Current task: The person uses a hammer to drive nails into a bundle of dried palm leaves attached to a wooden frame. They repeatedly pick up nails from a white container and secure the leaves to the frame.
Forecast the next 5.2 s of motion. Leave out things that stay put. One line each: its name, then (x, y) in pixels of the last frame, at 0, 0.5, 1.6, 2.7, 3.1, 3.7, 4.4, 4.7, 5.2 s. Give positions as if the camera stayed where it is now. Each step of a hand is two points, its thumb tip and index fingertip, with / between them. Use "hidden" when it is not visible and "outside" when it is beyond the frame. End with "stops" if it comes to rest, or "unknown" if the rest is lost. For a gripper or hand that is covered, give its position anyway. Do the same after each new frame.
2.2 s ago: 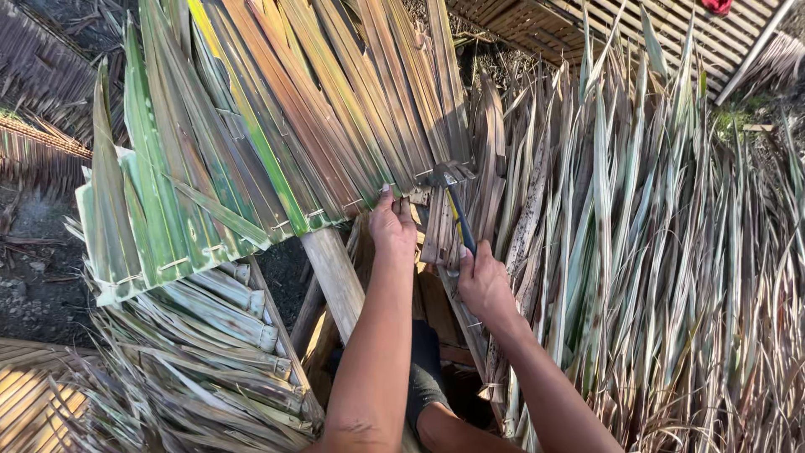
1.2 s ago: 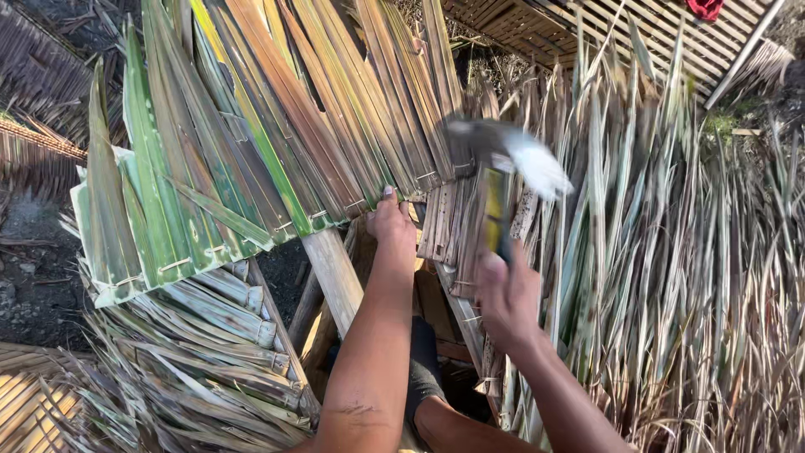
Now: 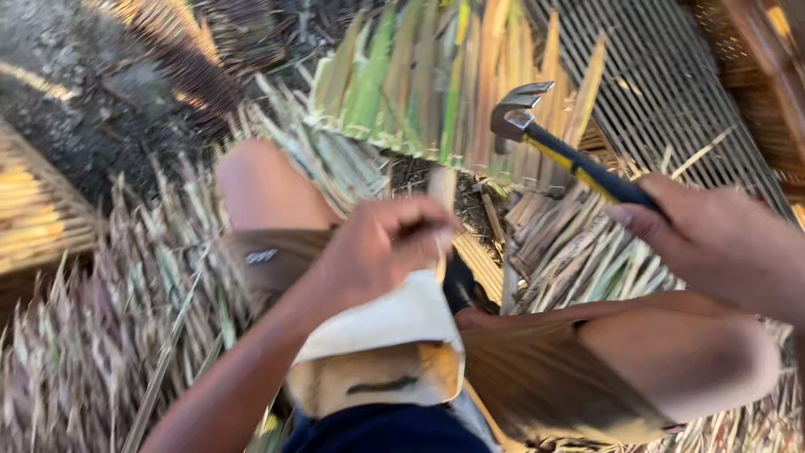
claw hammer with yellow and black handle: (569, 159) (354, 269) (437, 166) (427, 171) (443, 165) (448, 174) (452, 117) (418, 141) (420, 149)
green and brown palm leaf panel: (453, 94) (453, 94) (454, 93) (452, 102) (443, 93) (467, 106) (445, 91) (438, 85) (427, 83)
left hand: (437, 252)/(444, 242) (369, 344)/(377, 323) (403, 161)/(403, 156) (414, 173)/(415, 168) (384, 160)/(373, 158) (397, 166)/(395, 170) (388, 162)/(385, 173) (384, 162)/(380, 173) (382, 159)/(373, 171)
right hand: (618, 218)/(650, 232) (400, 319)/(417, 335) (441, 189)/(455, 196) (436, 192)/(449, 198) (448, 192)/(460, 202) (453, 195)/(466, 201) (436, 161)/(441, 167) (430, 172)/(440, 179) (433, 179)/(442, 184)

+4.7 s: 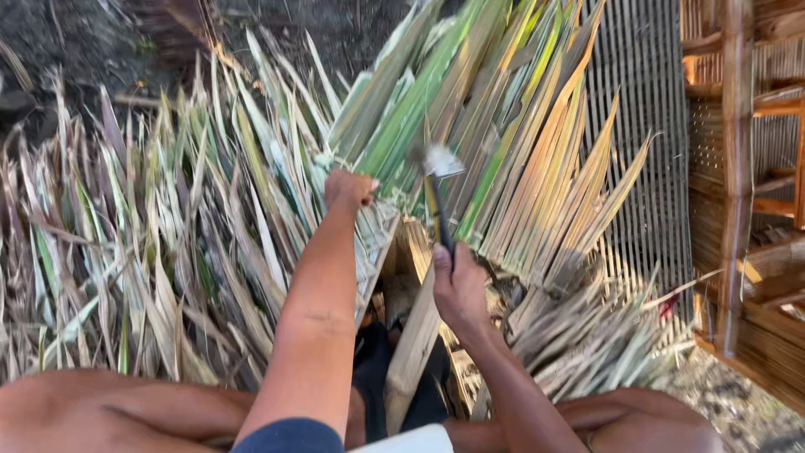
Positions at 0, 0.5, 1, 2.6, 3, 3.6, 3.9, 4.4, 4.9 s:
claw hammer with yellow and black handle: (438, 204) (432, 205) (406, 242) hidden (639, 262) (535, 293) (632, 346) (586, 420) (551, 370)
green and brown palm leaf panel: (484, 138) (475, 131) (549, 299) (549, 299) (549, 299) hidden hidden hidden hidden
green and tan palm leaf panel: hidden hidden hidden hidden (324, 69) (450, 186) (484, 235) (423, 312) (427, 281)
left hand: (374, 176)/(364, 187) (372, 172)/(356, 177) (335, 202)/(332, 198) unknown
right hand: (440, 254)/(444, 258) (435, 252)/(439, 254) (410, 272)/(421, 284) outside (618, 302)/(650, 309) (510, 304)/(520, 289) (595, 361)/(590, 341) (522, 406)/(536, 400) (490, 367)/(501, 363)

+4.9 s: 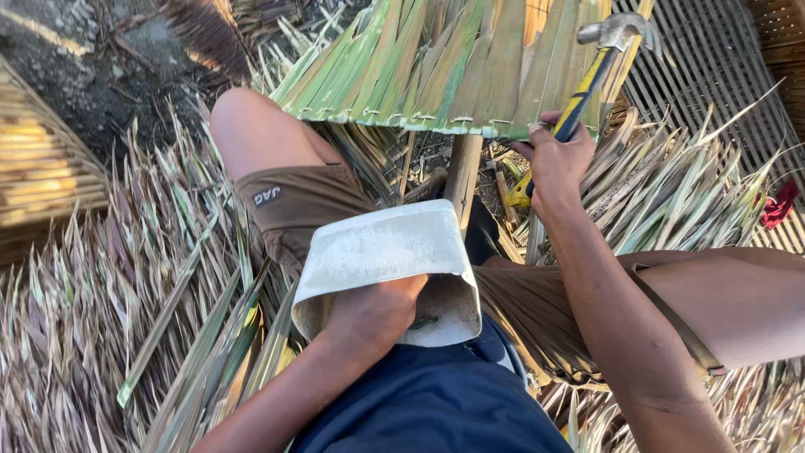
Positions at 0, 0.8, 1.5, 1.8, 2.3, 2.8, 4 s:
claw hammer with yellow and black handle: (581, 98) (714, 78) (599, 150) (577, 177) (568, 183) (575, 189) (567, 187)
green and tan palm leaf panel: (453, 69) (502, 42) (482, 88) (475, 97) (479, 91) (477, 93) (451, 103)
left hand: (402, 284)/(419, 267) (559, 116)/(597, 109) (502, 156)/(501, 153) (499, 155)/(500, 152) (540, 154)/(546, 148) (544, 163)/(547, 158) (501, 168)/(494, 169)
right hand: (532, 126)/(540, 119) (672, 93)/(678, 88) (590, 155)/(595, 159) (573, 193)/(569, 204) (565, 200)/(561, 214) (576, 207)/(565, 224) (567, 200)/(569, 216)

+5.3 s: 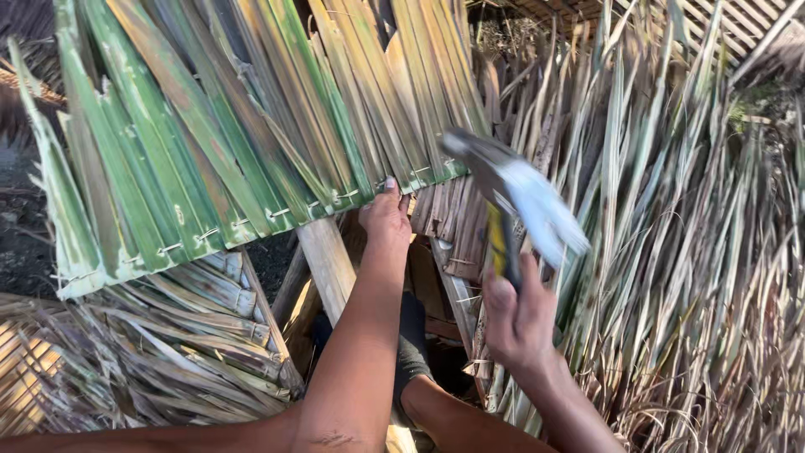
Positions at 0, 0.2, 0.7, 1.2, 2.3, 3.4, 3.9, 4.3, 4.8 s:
claw hammer with yellow and black handle: (503, 220) (455, 212) (456, 209) outside outside (231, 263) (176, 296) (184, 296) (247, 262)
green and tan palm leaf panel: (270, 126) (269, 123) (265, 122) (212, 160) (212, 160) (225, 124) (208, 142) (198, 139) (171, 145)
left hand: (392, 179)/(382, 181) (393, 181)/(386, 184) (399, 182)/(397, 184) outside outside (236, 231)/(232, 225) (238, 232)/(232, 228) (239, 233)/(234, 232) (189, 240)/(182, 241)
right hand: (494, 266)/(493, 261) (462, 245)/(475, 254) (475, 254)/(485, 263) outside outside (262, 317)/(290, 303) (186, 357)/(244, 334) (197, 355)/(250, 334) (265, 309)/(304, 305)

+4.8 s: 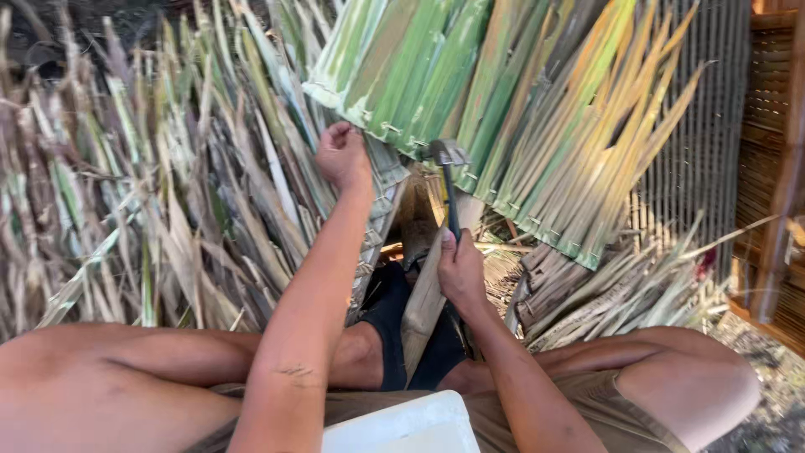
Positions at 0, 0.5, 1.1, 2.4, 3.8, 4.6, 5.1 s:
claw hammer with yellow and black handle: (449, 195) (454, 200) (438, 180) (323, 215) hidden (511, 197) (521, 240)
green and tan palm leaf panel: (503, 107) (508, 115) (508, 115) (643, 236) stops
bright green palm leaf panel: hidden hidden hidden hidden hidden (444, 102) (462, 167)
left hand: (363, 129)/(356, 125) (383, 132)/(372, 135) (384, 137)/(364, 149) (272, 278)/(270, 267) unknown
right hand: (445, 233)/(452, 247) (450, 235)/(458, 248) (440, 220)/(448, 236) (360, 276)/(393, 294) outside (477, 201)/(481, 196) (477, 241)/(484, 237)

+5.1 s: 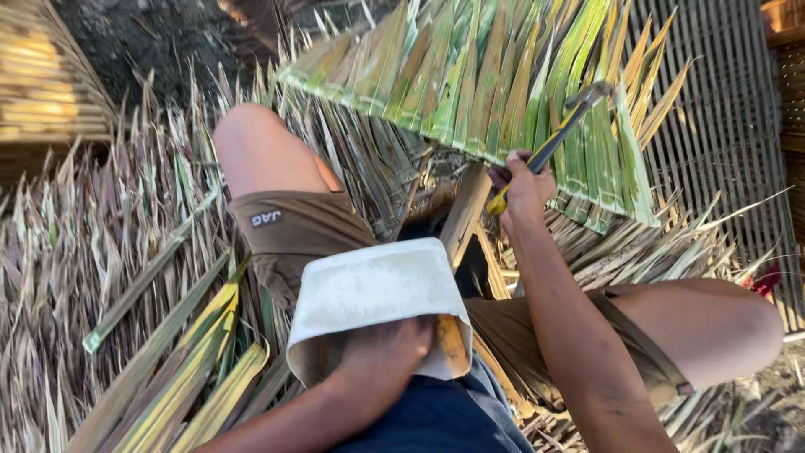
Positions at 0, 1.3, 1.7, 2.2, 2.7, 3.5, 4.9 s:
claw hammer with yellow and black handle: (548, 145) (650, 136) (645, 173) (616, 225) (579, 249) (582, 248) (582, 242)
bright green palm leaf panel: (491, 94) (554, 82) (580, 108) (560, 109) (521, 131) (528, 121) (504, 128)
left hand: (430, 325)/(439, 301) (493, 170)/(490, 177) (570, 189)/(571, 185) (524, 163)/(521, 160) (510, 184)/(505, 183) (559, 214)/(566, 211) (521, 215)/(512, 217)
right hand: (513, 153)/(518, 151) (587, 151)/(595, 148) (613, 185)/(611, 182) (590, 242)/(588, 244) (580, 256)/(567, 270) (582, 267)/(576, 284) (578, 261)/(569, 277)

